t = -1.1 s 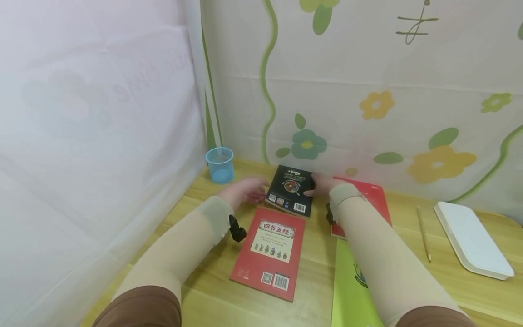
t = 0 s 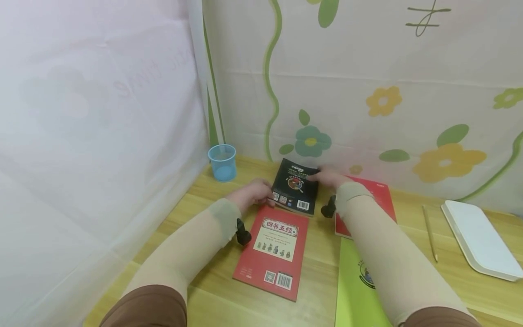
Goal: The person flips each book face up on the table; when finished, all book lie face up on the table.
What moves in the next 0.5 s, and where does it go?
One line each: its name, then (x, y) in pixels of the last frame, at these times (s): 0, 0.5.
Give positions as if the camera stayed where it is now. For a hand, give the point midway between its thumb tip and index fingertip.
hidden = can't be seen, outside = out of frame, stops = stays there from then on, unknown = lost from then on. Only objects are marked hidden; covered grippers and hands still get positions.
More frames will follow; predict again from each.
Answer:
right hand: (310, 174) (321, 167)

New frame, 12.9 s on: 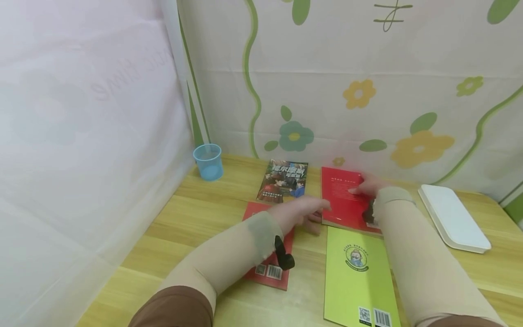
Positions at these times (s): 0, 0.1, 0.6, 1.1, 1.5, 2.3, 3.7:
large bright red book: (350, 198) (350, 198) (350, 199) (350, 199) (350, 199) (353, 193) (364, 176)
right hand: (354, 184) (354, 184) (353, 185) (357, 181) (366, 179) (379, 165) (399, 130)

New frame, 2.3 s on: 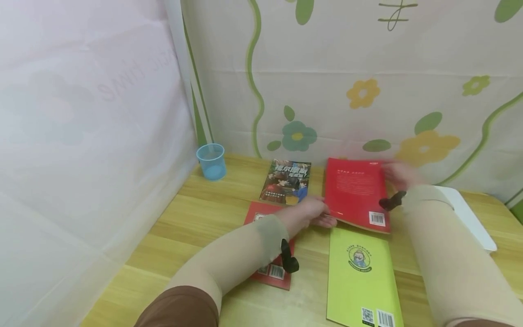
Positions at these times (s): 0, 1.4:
large bright red book: (356, 193) (367, 177)
right hand: (383, 165) (403, 130)

